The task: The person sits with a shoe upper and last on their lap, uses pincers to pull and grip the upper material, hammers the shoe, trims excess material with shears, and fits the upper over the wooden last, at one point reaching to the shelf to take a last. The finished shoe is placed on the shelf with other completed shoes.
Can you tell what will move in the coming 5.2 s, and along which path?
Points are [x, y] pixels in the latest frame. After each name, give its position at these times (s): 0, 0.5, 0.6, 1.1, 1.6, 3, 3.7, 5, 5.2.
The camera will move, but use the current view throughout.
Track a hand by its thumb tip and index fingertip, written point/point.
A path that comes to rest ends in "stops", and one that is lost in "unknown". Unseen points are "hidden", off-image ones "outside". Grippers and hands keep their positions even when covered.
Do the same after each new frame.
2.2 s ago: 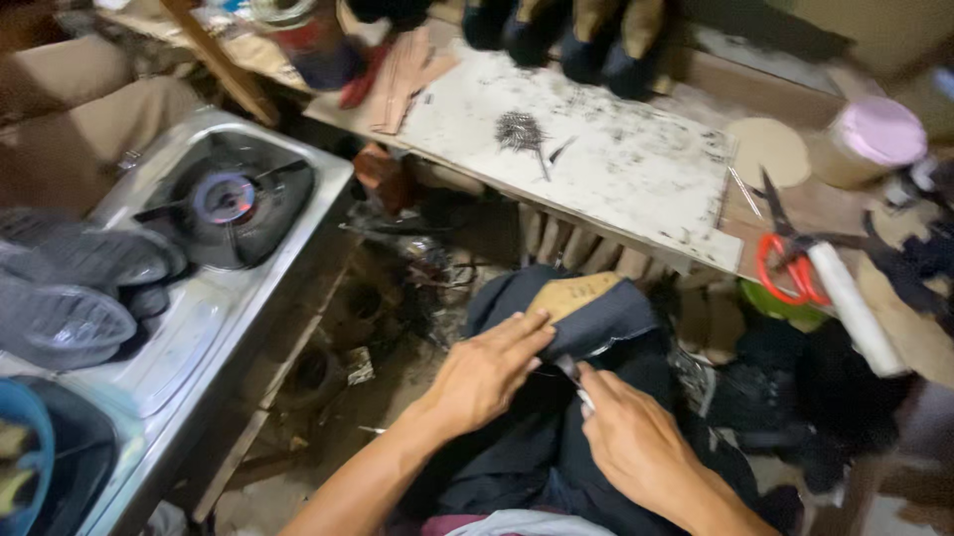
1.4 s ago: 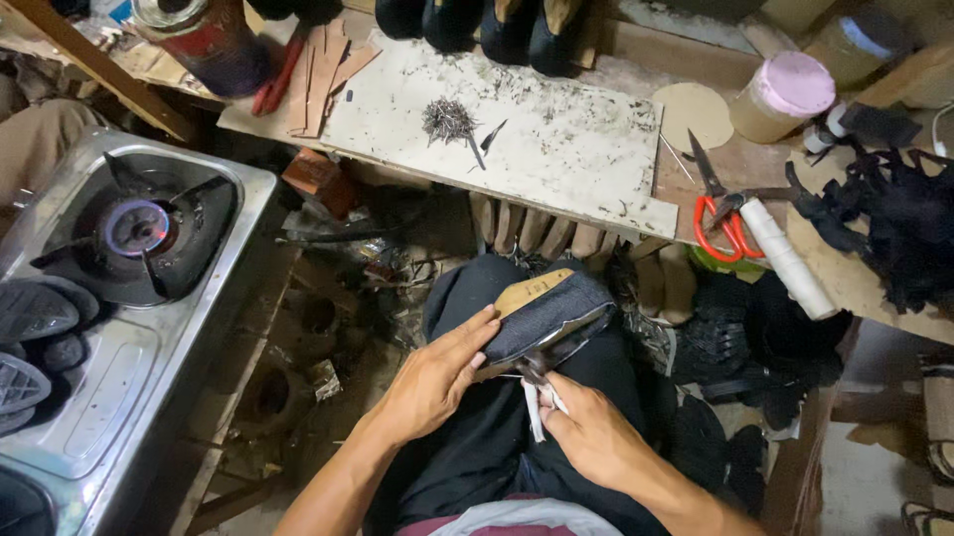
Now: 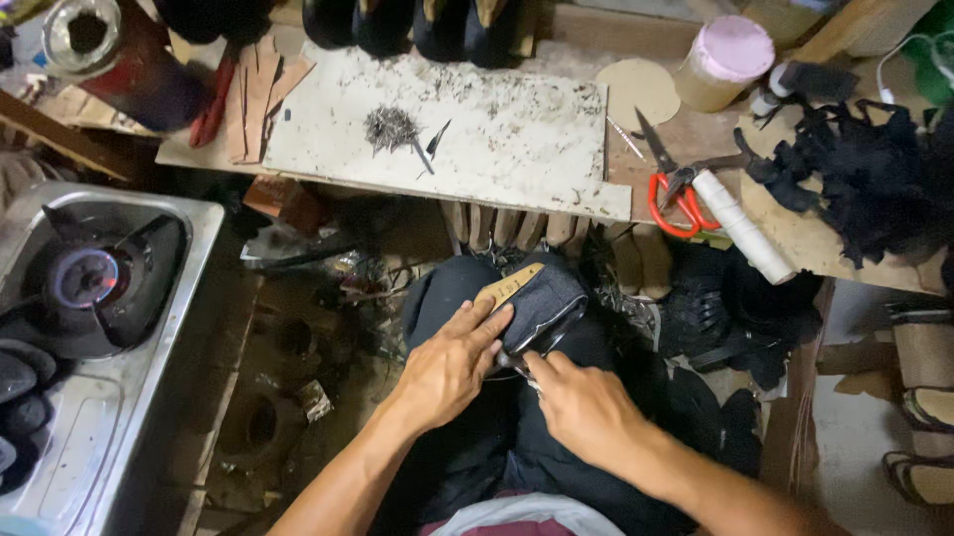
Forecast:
black shoe upper on wooden last: [522, 313] [534, 307] [536, 306] [539, 303] [531, 308] [485, 323] [504, 328] [474, 310] [482, 308]
pincers with white wrapped handles: [529, 375] [557, 354] [561, 351] [579, 344] [591, 341] [493, 380] [505, 438] [480, 366] [497, 374]
left hand: [492, 345]/[505, 305] [517, 347]/[526, 303] [520, 345]/[527, 298] [516, 342]/[529, 294] [526, 323]/[529, 282] [446, 383]/[452, 311] [543, 311]/[555, 254] [448, 358]/[452, 306] [463, 337]/[467, 294]
right hand: [542, 388]/[529, 350] [574, 369]/[566, 332] [578, 369]/[565, 329] [594, 356]/[581, 325] [598, 357]/[593, 329] [496, 394]/[501, 381] [503, 447]/[508, 456] [488, 386]/[489, 349] [497, 386]/[494, 365]

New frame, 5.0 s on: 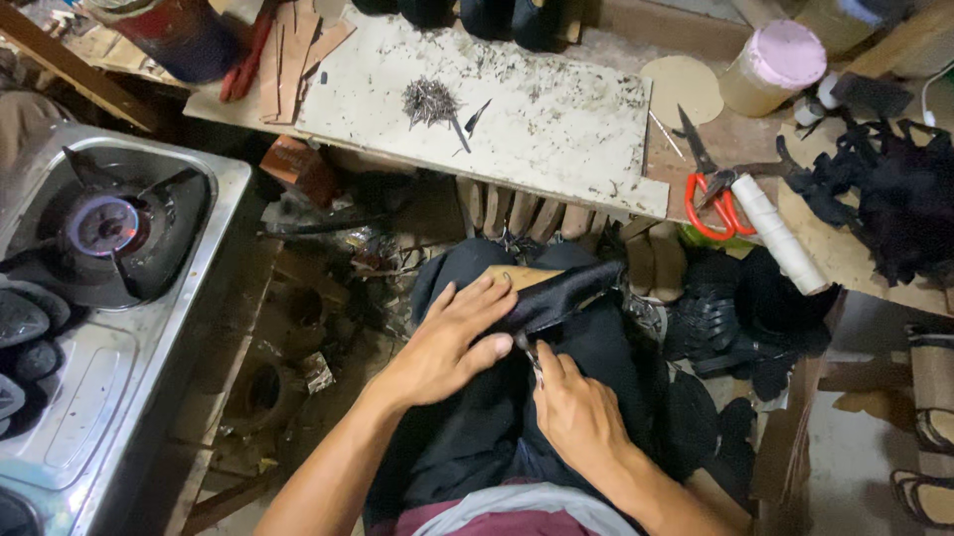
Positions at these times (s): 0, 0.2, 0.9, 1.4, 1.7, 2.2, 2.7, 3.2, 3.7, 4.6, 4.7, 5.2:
black shoe upper on wooden last: [537, 301] [542, 299] [558, 288] [572, 282] [577, 280] [577, 276] [558, 277] [536, 273] [558, 374] [550, 368] [541, 365] [546, 380]
pincers with white wrapped handles: [532, 360] [548, 369] [590, 337] [601, 337] [623, 341] [660, 325] [611, 292] [571, 304] [596, 423] [594, 395] [575, 398] [603, 387]
left hand: [505, 350]/[512, 295] [520, 329]/[526, 283] [552, 312]/[557, 261] [580, 297]/[578, 262] [585, 292]/[575, 250] [573, 295]/[574, 241] [520, 351]/[504, 261] [496, 330]/[477, 260] [540, 383]/[544, 329] [534, 310]/[552, 294] [529, 291]/[540, 295] [547, 290]/[556, 314]
right hand: [540, 382]/[543, 342] [548, 382]/[543, 359] [588, 355]/[581, 347] [605, 352]/[607, 328] [632, 359]/[632, 339] [627, 326]/[623, 324] [606, 302]/[615, 311] [560, 310]/[575, 320] [583, 399]/[582, 430] [570, 412]/[569, 429] [567, 413]/[561, 423] [606, 394]/[590, 404]

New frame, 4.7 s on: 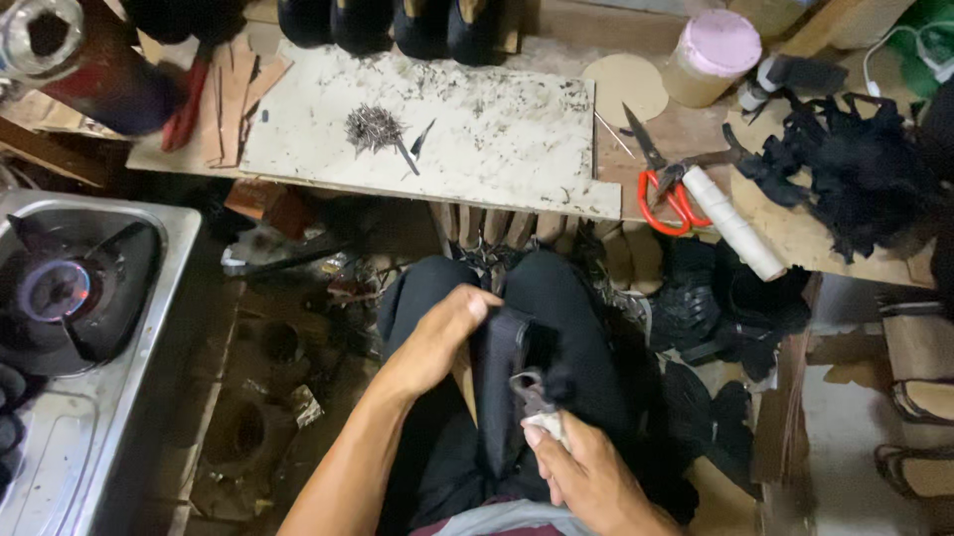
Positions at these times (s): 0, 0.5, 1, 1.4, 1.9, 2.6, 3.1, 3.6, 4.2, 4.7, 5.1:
black shoe upper on wooden last: [499, 384] [506, 399] [498, 391] [476, 386] [475, 391] [504, 396] [510, 411] [503, 412] [499, 406] [503, 395] [505, 405]
pincers with white wrapped handles: [540, 414] [563, 402] [535, 387] [599, 353] [460, 165] [577, 397] [568, 400] [574, 391] [545, 378] [548, 375] [543, 359]
left hand: [478, 310]/[494, 311] [497, 306]/[513, 329] [484, 295]/[504, 320] [446, 308]/[474, 320] [452, 307]/[473, 328] [491, 304]/[508, 332] [498, 314]/[512, 343] [485, 310]/[501, 340] [468, 303]/[486, 328] [500, 344]/[503, 298] [518, 369]/[512, 299]
right hand: [532, 431]/[529, 441] [564, 409]/[553, 420] [526, 400]/[522, 389] [595, 377]/[592, 357] [464, 185]/[472, 180] [569, 407]/[564, 415] [572, 421]/[573, 408] [578, 411]/[562, 392] [547, 401]/[547, 379] [546, 399]/[534, 394] [582, 395]/[555, 339]

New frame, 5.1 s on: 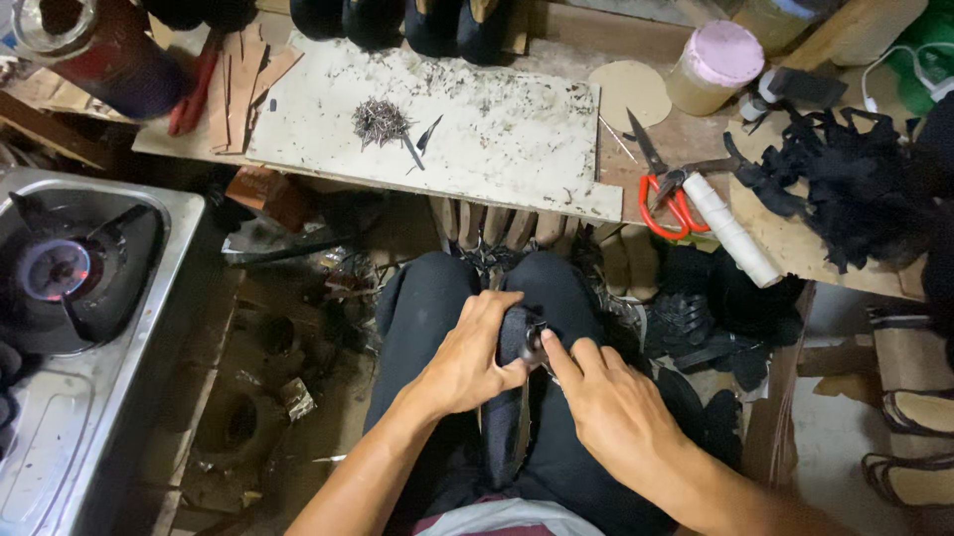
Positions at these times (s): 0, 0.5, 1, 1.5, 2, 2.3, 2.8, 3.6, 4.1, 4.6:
black shoe upper on wooden last: [505, 402] [503, 398] [501, 396] [500, 404] [502, 411] [504, 418] [503, 422] [493, 400] [480, 381] [460, 380]
pincers with white wrapped handles: [544, 357] [549, 363] [540, 354] [529, 369] [532, 377] [544, 382] [524, 398] [525, 368] [518, 407] [501, 426]
left hand: [519, 366]/[515, 296] [521, 354]/[522, 298] [514, 338]/[515, 305] [504, 347]/[507, 315] [504, 358]/[513, 323] [506, 369]/[514, 332] [489, 379]/[504, 340] [468, 307]/[489, 322] [439, 308]/[467, 314] [433, 381]/[444, 357]
right hand: [583, 395]/[557, 337] [558, 391]/[542, 344] [545, 384]/[542, 330] [533, 396]/[536, 341] [536, 407]/[538, 355] [545, 413]/[536, 380] [533, 430]/[527, 385] [515, 383]/[533, 388] [515, 428]/[525, 448] [514, 422]/[485, 431]

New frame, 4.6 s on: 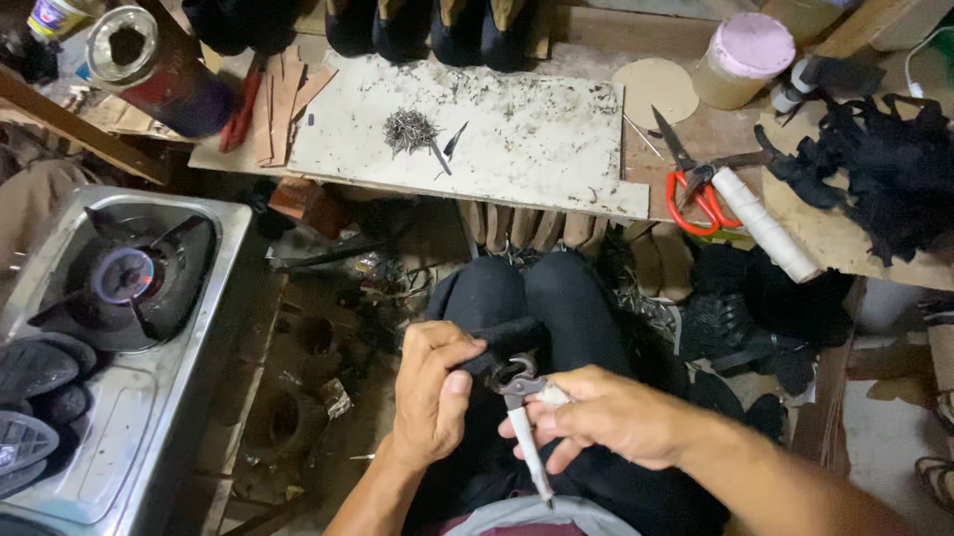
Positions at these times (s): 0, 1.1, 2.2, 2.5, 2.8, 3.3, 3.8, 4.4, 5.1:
black shoe upper on wooden last: [489, 372] [517, 315] [504, 309] [493, 306] [496, 306] [508, 303] [505, 310] stops
pincers with white wrapped handles: [529, 414] [583, 463] [590, 459] stops
hammer with white wrapped handle: [754, 214] [754, 214] [754, 214] [754, 214] [741, 203] [677, 344] [546, 381] [523, 377] [532, 379]
left hand: [463, 373]/[474, 350] [444, 341]/[436, 298] [466, 357]/[451, 302] [459, 353]/[446, 301] [452, 354]/[438, 302] [460, 353]/[446, 303] [458, 360]/[436, 300] stops
right hand: [543, 415]/[515, 424] [576, 478]/[567, 439] [462, 331]/[456, 315] [510, 293]/[507, 281] [703, 213]/[726, 189] [620, 359]/[618, 342] [511, 387]/[514, 348] [486, 394]/[481, 349] [497, 398]/[493, 349]

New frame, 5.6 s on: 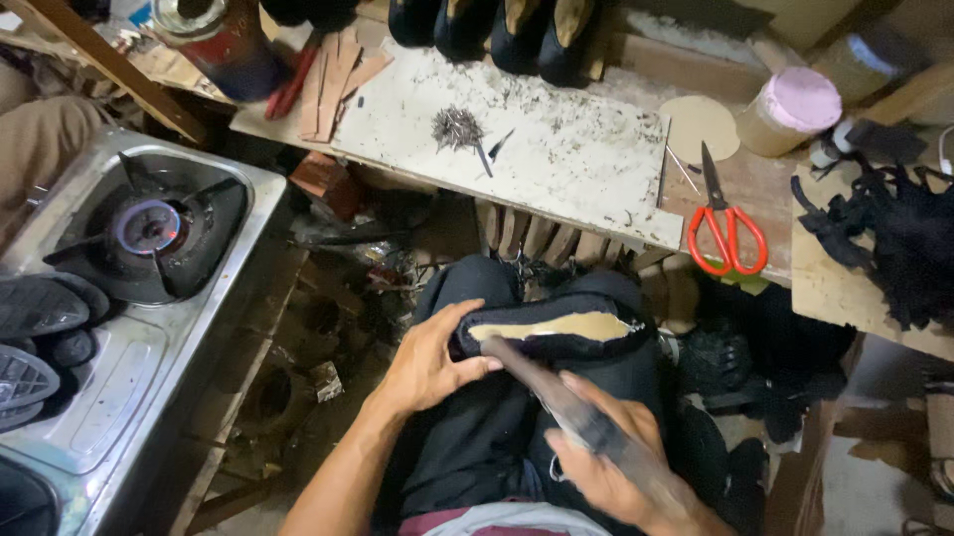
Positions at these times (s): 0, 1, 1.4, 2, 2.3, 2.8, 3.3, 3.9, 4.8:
black shoe upper on wooden last: [549, 328] [577, 337] [576, 342] [577, 342] [581, 340] [577, 354] [591, 361] [598, 353] [567, 382]
hammer with white wrapped handle: [596, 432] [817, 440] [874, 442] [689, 393] [780, 408] [697, 408] [689, 406] [733, 420] [717, 450]
left hand: [493, 368]/[476, 303] [542, 364]/[556, 295] [553, 380]/[559, 299] [547, 366]/[565, 295] [558, 378]/[568, 294] [590, 393]/[572, 322] [617, 374]/[592, 336] [620, 373]/[589, 340] [640, 402]/[628, 373]
right hand: [546, 423]/[558, 371] [738, 434]/[748, 390] [779, 448]/[778, 409] [653, 414]/[671, 412] [712, 401]/[740, 386] [659, 423]/[664, 409] [653, 421]/[666, 428] [692, 435]/[698, 425] [678, 480]/[673, 458]

